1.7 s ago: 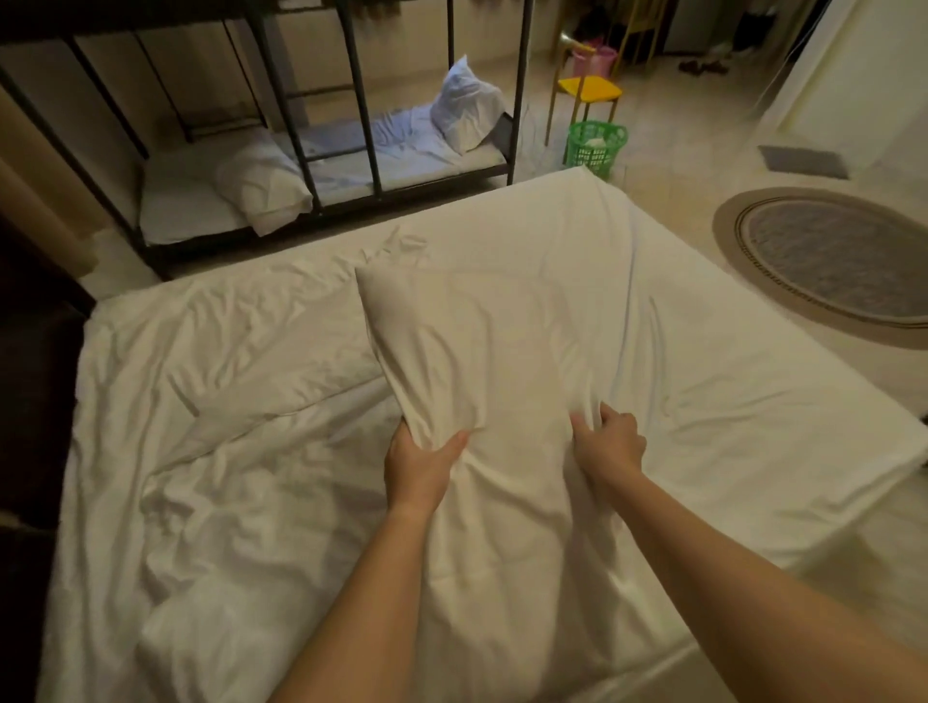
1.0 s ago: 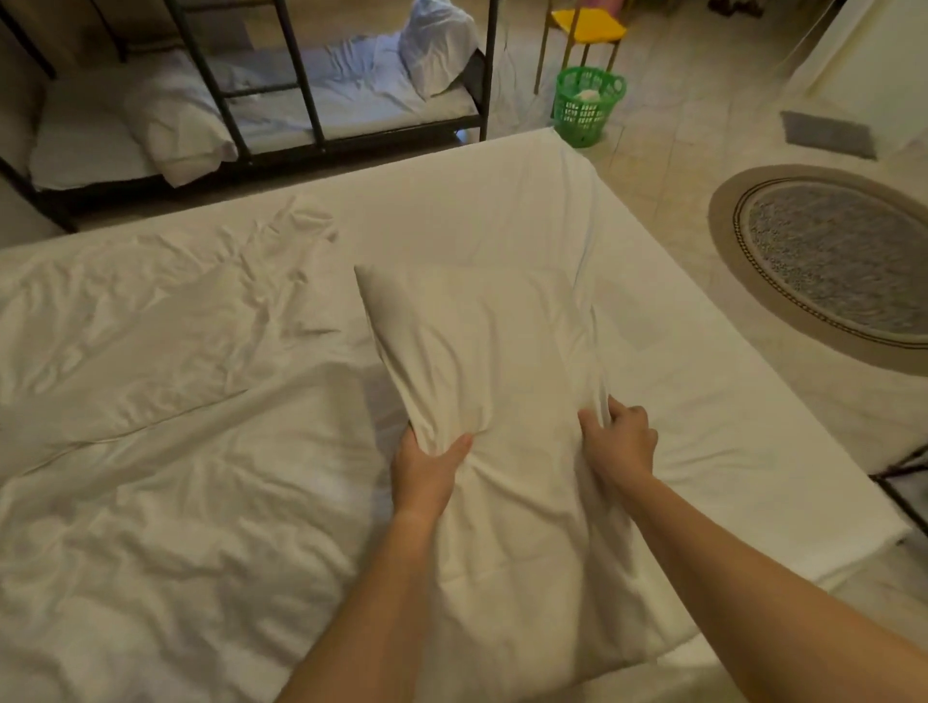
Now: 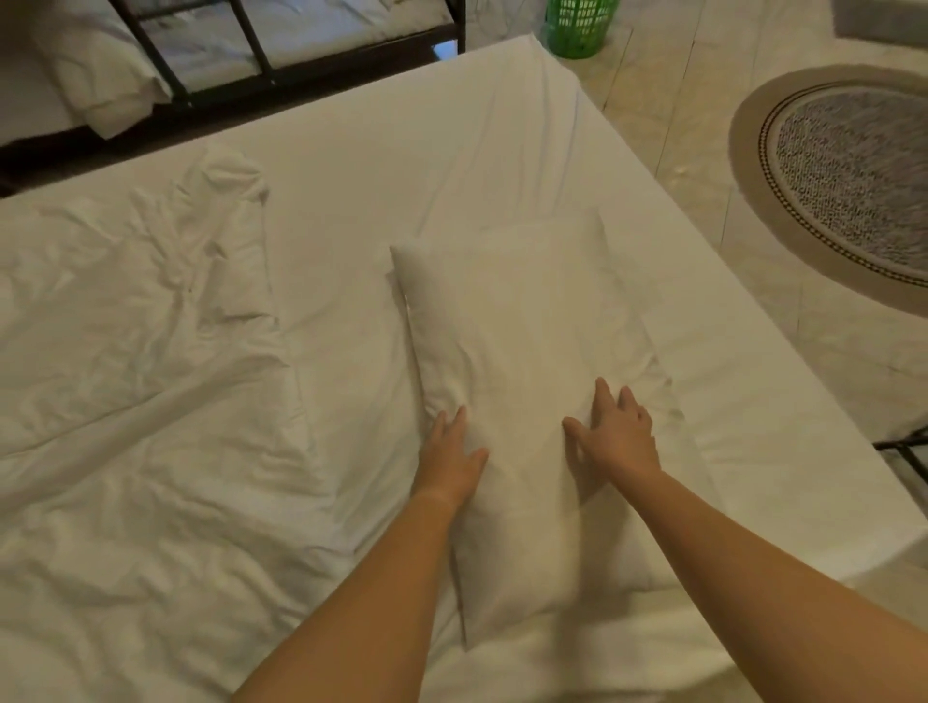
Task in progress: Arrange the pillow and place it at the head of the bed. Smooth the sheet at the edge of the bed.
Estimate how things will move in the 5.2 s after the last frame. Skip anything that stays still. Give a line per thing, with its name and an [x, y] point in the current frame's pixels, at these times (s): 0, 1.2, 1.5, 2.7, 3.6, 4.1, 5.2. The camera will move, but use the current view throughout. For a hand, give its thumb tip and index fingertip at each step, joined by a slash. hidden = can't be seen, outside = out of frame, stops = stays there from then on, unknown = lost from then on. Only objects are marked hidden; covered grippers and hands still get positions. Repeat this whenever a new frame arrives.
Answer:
white quilt: [145, 442] [145, 442] [145, 442] [131, 557] [134, 566] [71, 579] [112, 518]
left hand: [485, 448]/[459, 405] outside outside outside outside outside outside
right hand: [567, 418]/[604, 380] outside/[227, 680] outside outside outside outside outside

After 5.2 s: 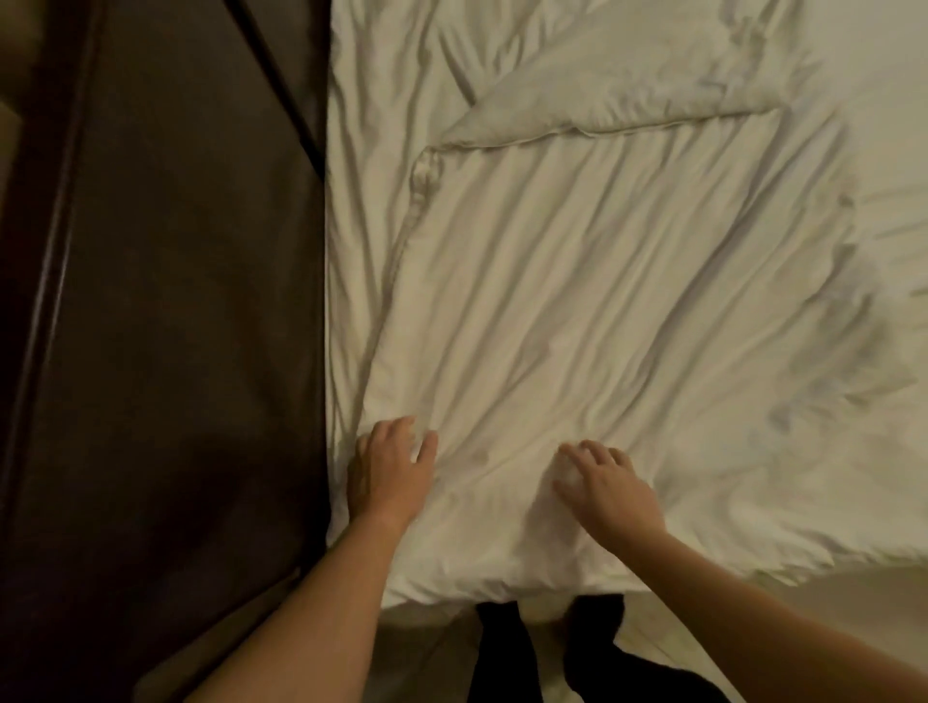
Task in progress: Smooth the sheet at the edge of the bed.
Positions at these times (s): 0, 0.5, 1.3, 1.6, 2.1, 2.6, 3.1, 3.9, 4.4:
white quilt: [594, 239] [594, 239] [583, 239] [583, 236] [568, 211] [572, 234] stops
left hand: [431, 433]/[413, 422] [414, 243]/[394, 238] [423, 182]/[417, 192] [425, 176]/[419, 179] [307, 139]/[306, 132] [400, 269]/[389, 242] [398, 269]/[383, 249] [523, 382]/[503, 322] [789, 464]/[734, 363]
right hand: [555, 478]/[565, 440] [523, 321]/[537, 276] [494, 315]/[504, 280] [491, 315]/[504, 281] [443, 350]/[452, 302] [475, 344]/[491, 302] [480, 345]/[499, 309] [873, 452]/[881, 373] outside

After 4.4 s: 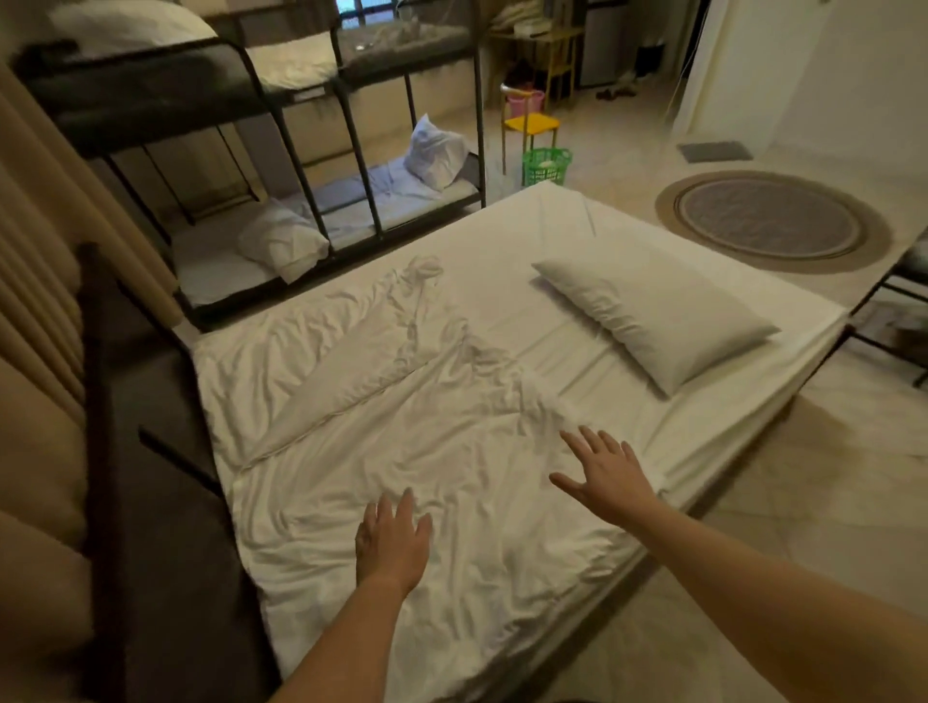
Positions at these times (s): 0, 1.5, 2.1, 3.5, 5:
left hand: [426, 511]/[408, 487] [734, 320]/[712, 304] [859, 267]/[829, 255] [885, 152]/[857, 154] [667, 86]/[651, 91]
right hand: [551, 474]/[564, 430] [828, 319]/[846, 296] outside outside/[920, 122] [683, 78]/[671, 75]

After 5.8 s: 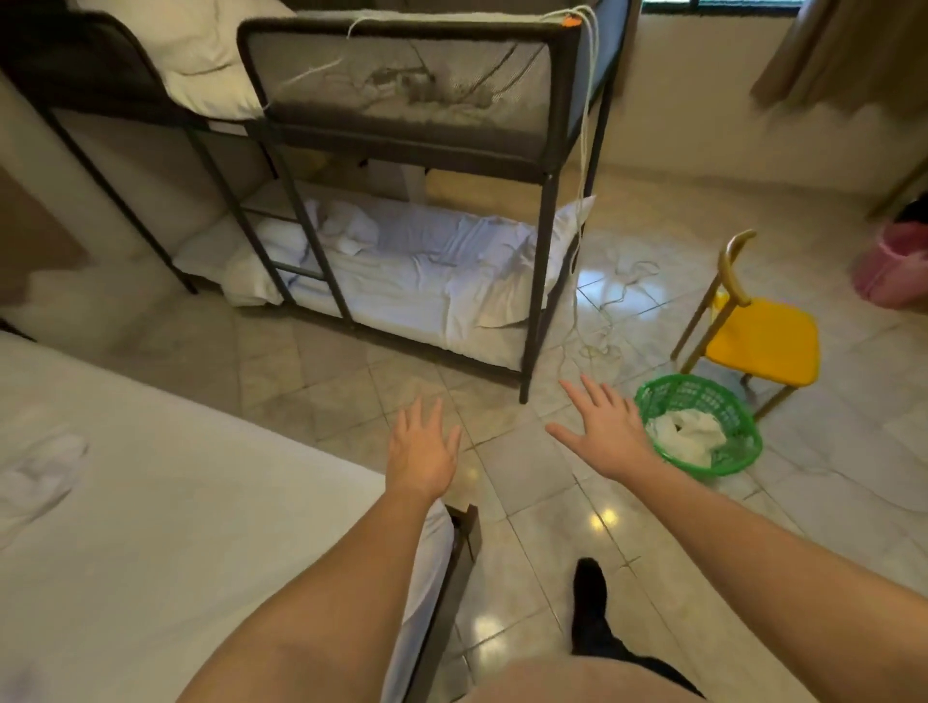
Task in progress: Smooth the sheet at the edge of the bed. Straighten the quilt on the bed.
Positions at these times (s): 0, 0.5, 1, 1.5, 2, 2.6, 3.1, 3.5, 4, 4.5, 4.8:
left hand: [454, 423]/[437, 398] [432, 321]/[407, 315] [358, 276]/[335, 276] [262, 268]/[239, 273] [162, 268]/[137, 283] [16, 312]/outside outside outside outside outside outside/[5, 506]
right hand: [550, 422]/[566, 378] [492, 291]/[487, 262] [410, 242]/[400, 220] [305, 232]/[292, 215] [186, 217]/[171, 215] [45, 254]/[20, 248] outside outside outside outside outside

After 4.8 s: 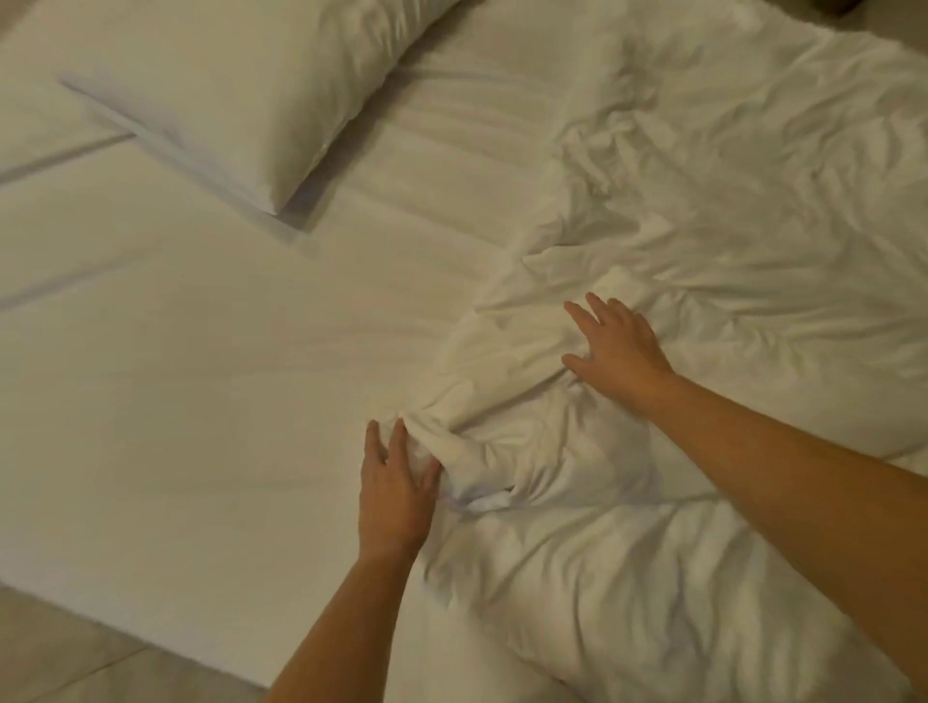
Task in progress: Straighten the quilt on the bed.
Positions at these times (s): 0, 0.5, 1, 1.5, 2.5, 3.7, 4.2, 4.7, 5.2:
white quilt: [696, 348] [676, 368] [744, 388] [735, 405] [733, 436] [769, 493] [754, 532] [747, 537] [729, 516]
left hand: [438, 459]/[398, 422] [437, 481]/[396, 435] [437, 503]/[418, 452] [440, 519]/[390, 463] [380, 589]/[377, 577] [402, 656]/[397, 668] outside outside outside/[414, 674]
right hand: [563, 354]/[571, 301] [598, 368]/[603, 359] [733, 471]/[723, 453] [777, 547]/[783, 519] outside outside outside outside outside

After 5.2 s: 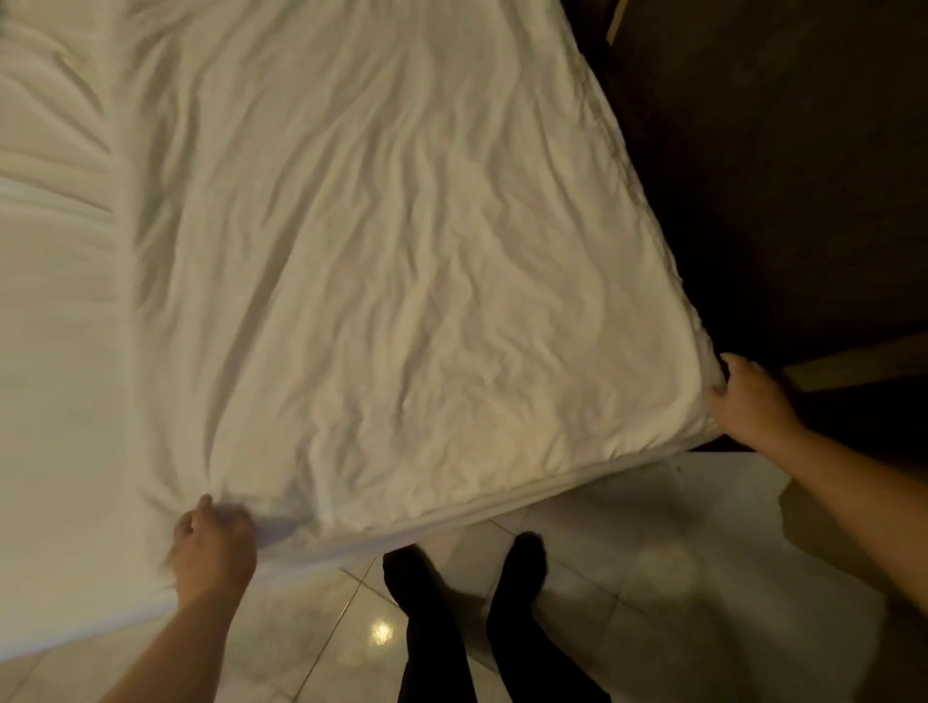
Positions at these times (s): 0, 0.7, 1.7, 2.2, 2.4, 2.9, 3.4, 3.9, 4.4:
white quilt: [399, 239] [402, 233] [385, 235] [392, 246] [395, 246] [392, 252] [387, 265] [392, 270] [389, 282]
left hand: [234, 517]/[212, 508] [269, 521]/[236, 513] unknown
right hand: [709, 388]/[723, 361] [659, 391]/[648, 350] [591, 376]/[598, 383] [736, 395]/[741, 385] [701, 360]/[731, 350] [721, 376]/[738, 364] [637, 401]/[640, 367] [650, 389]/[665, 375] [624, 384]/[671, 333]

